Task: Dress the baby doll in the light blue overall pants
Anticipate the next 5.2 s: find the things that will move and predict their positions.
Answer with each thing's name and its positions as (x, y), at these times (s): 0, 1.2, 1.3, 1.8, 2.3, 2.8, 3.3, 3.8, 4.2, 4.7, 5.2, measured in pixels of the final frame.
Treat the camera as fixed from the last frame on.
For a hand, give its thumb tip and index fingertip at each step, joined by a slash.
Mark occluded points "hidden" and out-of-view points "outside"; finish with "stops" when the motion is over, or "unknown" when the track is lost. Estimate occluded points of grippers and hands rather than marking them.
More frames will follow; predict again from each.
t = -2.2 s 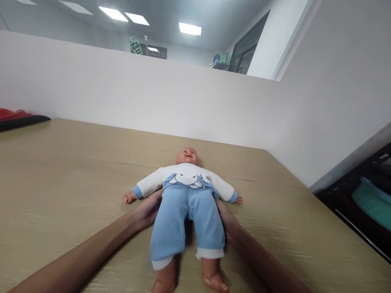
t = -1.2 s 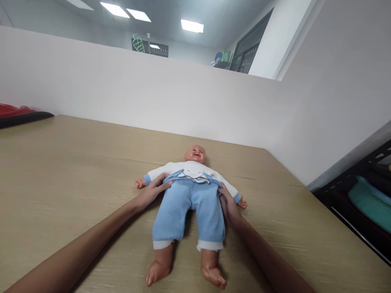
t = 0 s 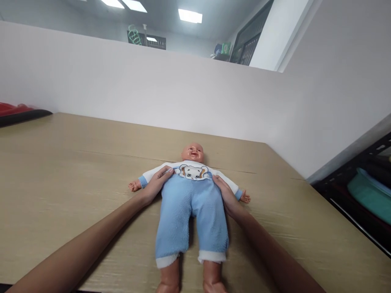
baby doll in white shirt: (192, 173) (189, 174) (188, 173) (186, 179) (185, 176) (189, 177) (190, 176) (187, 177) (191, 176) (187, 176) (193, 174)
left hand: (175, 170)/(175, 176) (172, 180)/(173, 180) (172, 181)/(173, 181) (160, 181)/(163, 180) (162, 165)/(161, 170) (164, 168)/(161, 171) (164, 168)/(163, 170) (167, 167)/(167, 171) (170, 187)/(167, 176) (154, 182)/(150, 178) (164, 173)/(161, 169)
right hand: (213, 177)/(209, 177) (163, 174)/(159, 173) (159, 169)/(159, 169) (175, 167)/(166, 167) (166, 168)/(167, 175) (176, 172)/(173, 166) (172, 169)/(169, 168) (168, 168)/(170, 168) (176, 162)/(178, 161) (184, 162)/(186, 161) (211, 178)/(210, 173)

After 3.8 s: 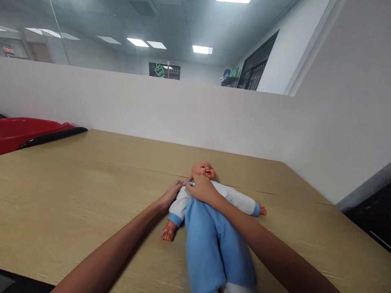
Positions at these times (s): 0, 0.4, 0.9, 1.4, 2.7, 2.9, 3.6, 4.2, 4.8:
baby doll in white shirt: (206, 194) (210, 193) (206, 193) (211, 191) (209, 190) (209, 190) (213, 189) (211, 189) (209, 188)
light blue overall pants: (213, 223) (216, 222) (213, 223) (209, 221) (208, 217) (208, 217) (209, 215) stops
left hand: (188, 183)/(187, 187) (191, 203)/(187, 192) (174, 197)/(170, 192) (183, 188)/(179, 184) (232, 200)/(232, 197) (235, 201)/(233, 198) (240, 203)/(241, 203) (238, 198)/(237, 196) (235, 189)/(232, 189)
right hand: (187, 184)/(189, 183) (196, 178)/(197, 177) (204, 179)/(204, 178) (231, 196)/(229, 191) (250, 207)/(250, 194) (260, 210)/(260, 199) (248, 195)/(250, 195) (241, 202)/(239, 196) (233, 203)/(242, 195)

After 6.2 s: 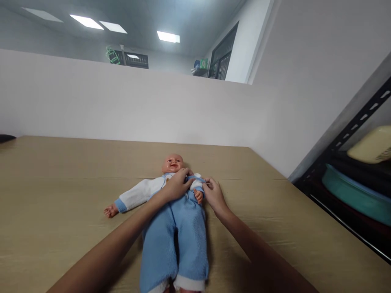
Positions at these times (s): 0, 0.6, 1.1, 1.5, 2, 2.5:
left hand: (194, 179)/(193, 180) (192, 176)/(190, 176) (187, 174)/(185, 175) (179, 176)/(180, 175) (156, 182)/(156, 179) (145, 188)/(146, 187)
right hand: (202, 185)/(204, 185) (196, 177)/(194, 184) unknown

